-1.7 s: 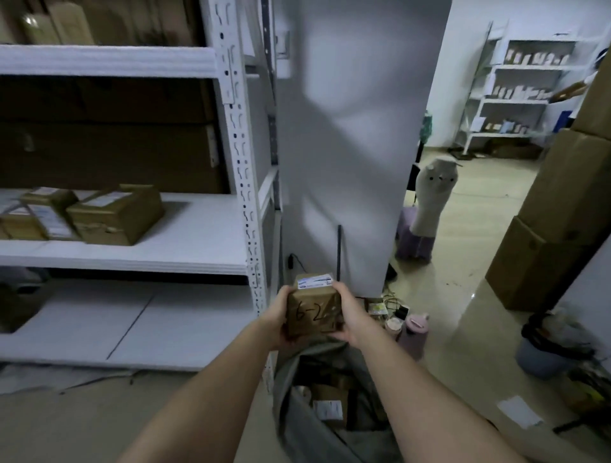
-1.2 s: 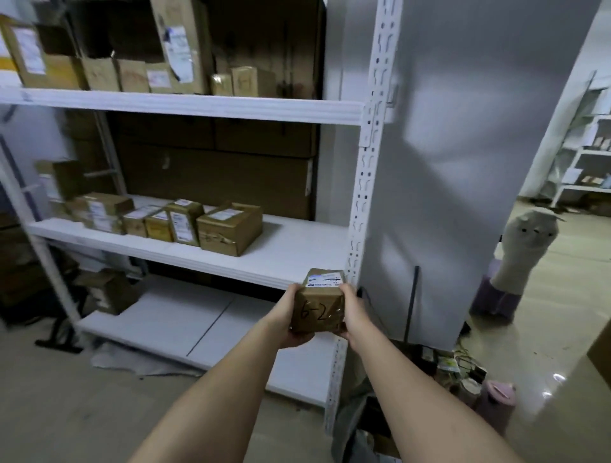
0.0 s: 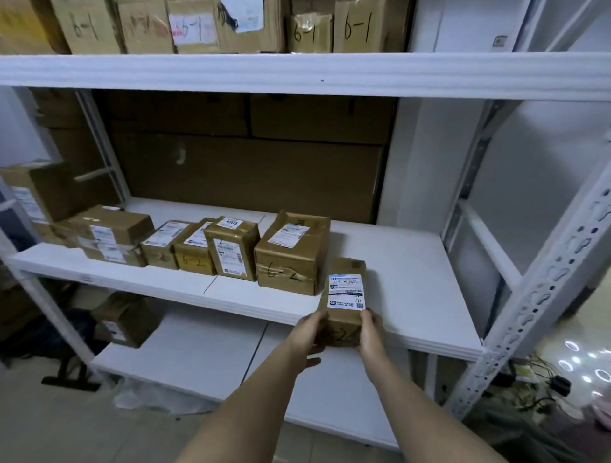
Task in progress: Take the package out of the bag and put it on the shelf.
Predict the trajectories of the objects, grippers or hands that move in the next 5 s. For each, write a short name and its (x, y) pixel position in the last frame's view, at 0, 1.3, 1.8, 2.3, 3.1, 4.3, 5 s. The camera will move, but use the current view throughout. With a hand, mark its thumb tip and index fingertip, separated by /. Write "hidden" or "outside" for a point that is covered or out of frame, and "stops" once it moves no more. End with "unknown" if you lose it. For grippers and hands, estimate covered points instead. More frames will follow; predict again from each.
long brown cardboard package marked 6-2: (345, 300) (354, 280) (353, 279) (353, 278) (352, 273) (315, 246) (315, 246)
left hand: (326, 310)/(327, 319) (328, 291)/(329, 294) (328, 287)/(328, 292) (326, 287)/(327, 290) (322, 287)/(324, 287) outside outside/(535, 457)
right hand: (358, 310)/(352, 308) (346, 288)/(354, 282) (347, 287)/(357, 283) (346, 285)/(356, 281) (350, 277)/(364, 280) outside outside

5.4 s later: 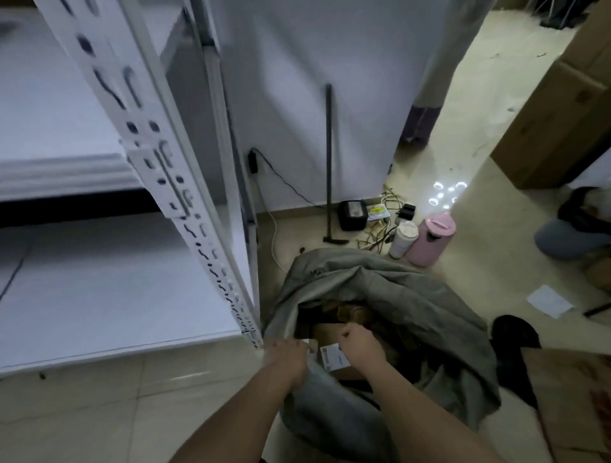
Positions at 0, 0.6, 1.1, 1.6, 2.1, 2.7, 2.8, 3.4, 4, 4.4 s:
small flat package with red-and-white tape: (309, 347) (304, 365) (311, 369) (329, 352) (337, 348) (341, 340) (342, 338) (344, 341) (327, 329) (266, 347)
left hand: (305, 358)/(303, 342) (303, 369)/(290, 341) (292, 387)/(281, 348) (312, 339)/(305, 334) (313, 326)/(330, 340) (311, 316)/(322, 318) (313, 319)/(325, 321) (326, 319)/(336, 322) (318, 317)/(329, 329) (251, 315)/(275, 365)
right hand: (344, 333)/(340, 342) (311, 352)/(292, 333) (326, 360)/(310, 337) (335, 329)/(336, 334) (356, 314)/(342, 334) (354, 322)/(339, 326) (357, 324)/(343, 325) (354, 310)/(350, 306) (342, 319)/(333, 333) (298, 307)/(293, 338)

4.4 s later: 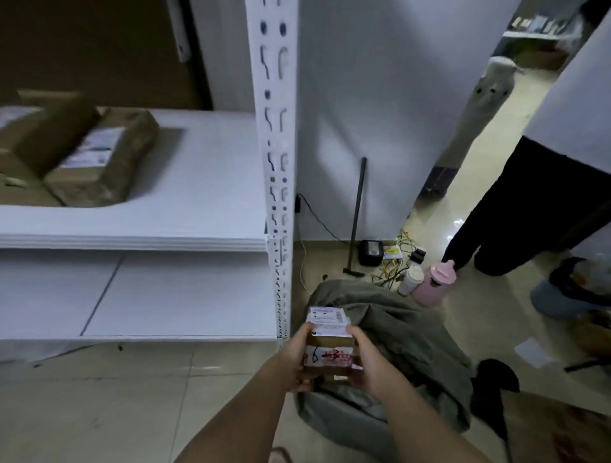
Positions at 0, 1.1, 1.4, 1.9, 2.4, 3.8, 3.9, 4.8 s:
small flat package with red-and-white tape: (328, 339) outside outside outside outside outside outside outside
left hand: (314, 325)/(324, 351) outside outside outside outside outside outside outside
right hand: (338, 324)/(330, 340) outside outside outside outside outside outside outside

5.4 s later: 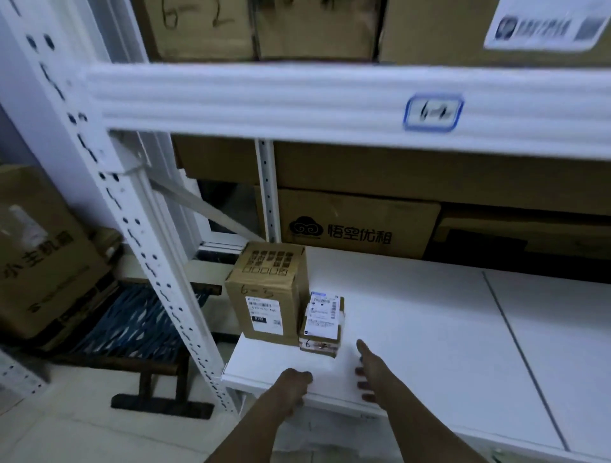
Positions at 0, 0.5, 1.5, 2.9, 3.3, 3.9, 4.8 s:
left hand: (311, 374)/(310, 383) (438, 324)/(435, 338) unknown
right hand: (357, 341)/(358, 362) (494, 323)/(495, 353) unknown

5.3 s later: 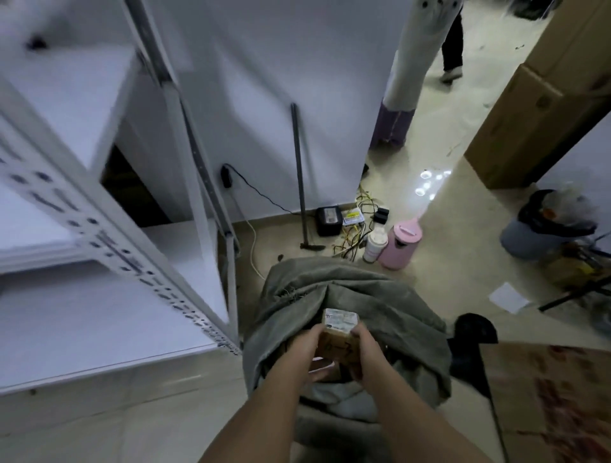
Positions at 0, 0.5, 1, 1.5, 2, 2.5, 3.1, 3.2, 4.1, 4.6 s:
small brown package marked 6-3: (339, 335) (287, 411) outside hidden hidden hidden outside outside outside outside
left hand: (329, 327)/(334, 338) (270, 378)/(287, 405) outside unknown
right hand: (348, 328)/(337, 335) (300, 369)/(289, 389) outside unknown

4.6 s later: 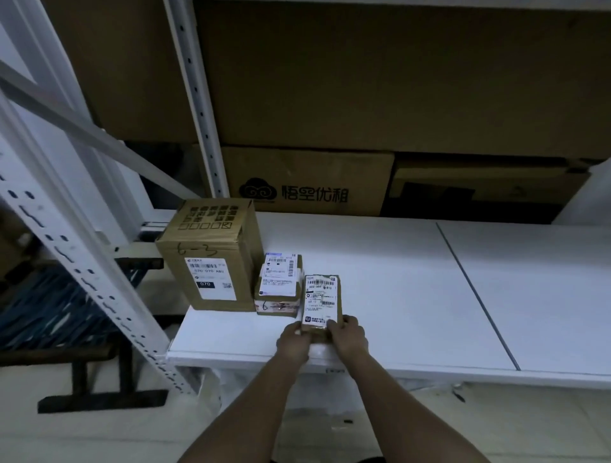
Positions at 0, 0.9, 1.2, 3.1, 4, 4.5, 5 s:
small brown package marked 6-3: (321, 305) (320, 297) (321, 296) (324, 284) (324, 284) hidden hidden
left hand: (311, 332)/(314, 326) (303, 333)/(311, 325) (305, 334)/(312, 324) (367, 204)/(346, 231) unknown
right hand: (330, 320)/(340, 320) (329, 309)/(336, 312) (332, 312)/(340, 311) (466, 219)/(492, 237) unknown

